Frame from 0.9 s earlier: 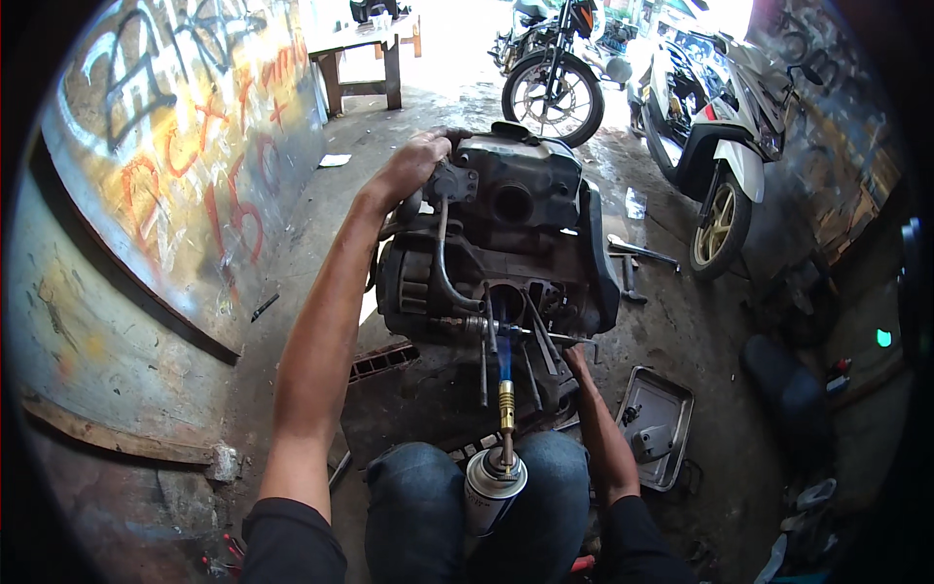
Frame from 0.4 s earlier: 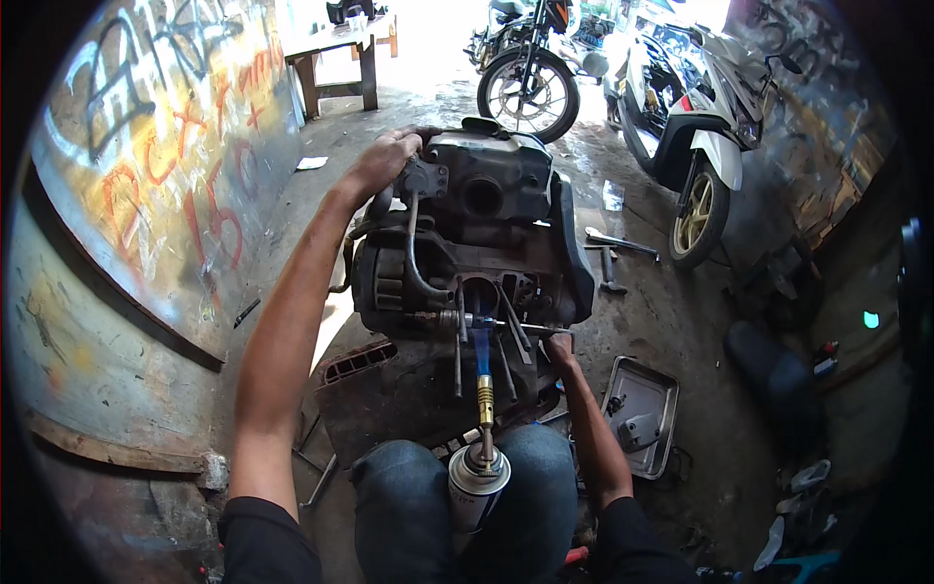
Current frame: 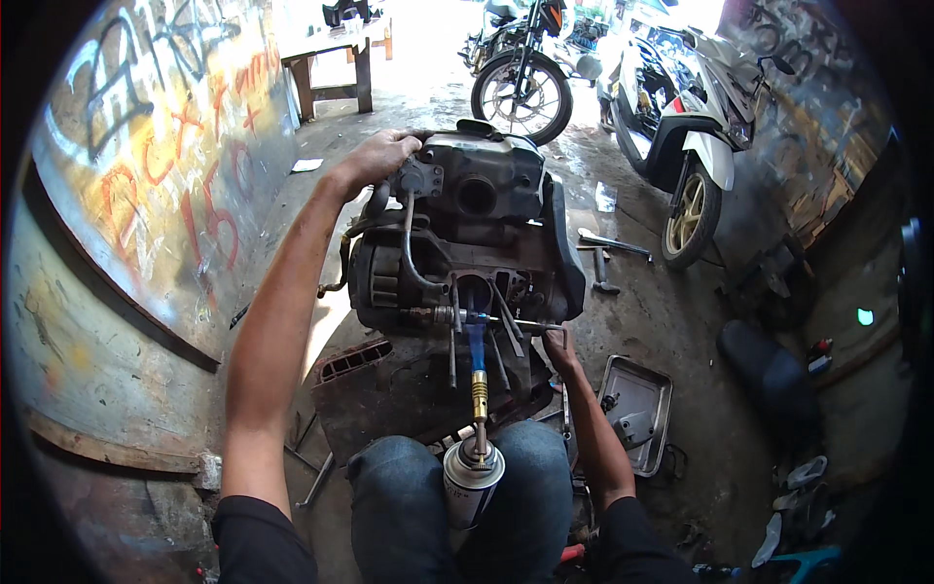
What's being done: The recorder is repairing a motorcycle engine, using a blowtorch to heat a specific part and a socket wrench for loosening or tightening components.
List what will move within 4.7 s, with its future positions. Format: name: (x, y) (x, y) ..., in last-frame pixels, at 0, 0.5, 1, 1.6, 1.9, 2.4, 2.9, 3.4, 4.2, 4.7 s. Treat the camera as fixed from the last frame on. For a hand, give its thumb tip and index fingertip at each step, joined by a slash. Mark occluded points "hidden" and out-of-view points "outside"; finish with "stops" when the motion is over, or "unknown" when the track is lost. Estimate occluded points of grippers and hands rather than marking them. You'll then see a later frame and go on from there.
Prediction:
left hand: (422, 142)/(426, 157) (411, 144)/(409, 142) (404, 174)/(400, 152) (399, 176)/(402, 154) (399, 174)/(409, 154) (403, 172)/(408, 150) (253, 266)/(261, 244) (286, 432)/(279, 443) (290, 446)/(285, 454) (282, 437)/(273, 444)
right hand: (542, 322)/(544, 326) (543, 319)/(538, 308) (536, 326)/(533, 315) (535, 318)/(533, 307) (536, 321)/(536, 312) (540, 316)/(540, 305) (574, 327)/(575, 317) (581, 367)/(577, 360) (588, 378)/(583, 373) (616, 400)/(611, 395)

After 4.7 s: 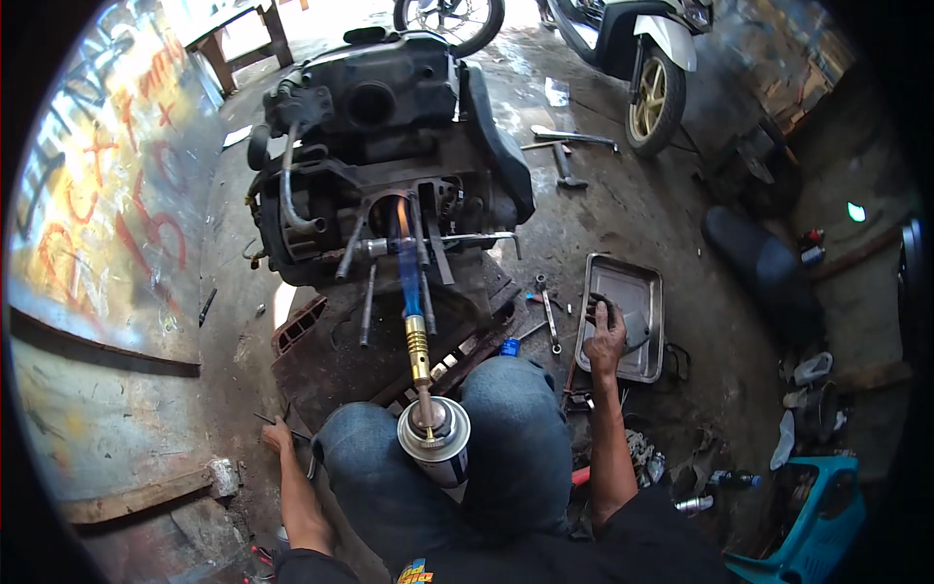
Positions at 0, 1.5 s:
left hand: (276, 419)/(271, 428) (250, 369)/(249, 368)
right hand: (599, 305)/(592, 300) (455, 480)/(462, 391)

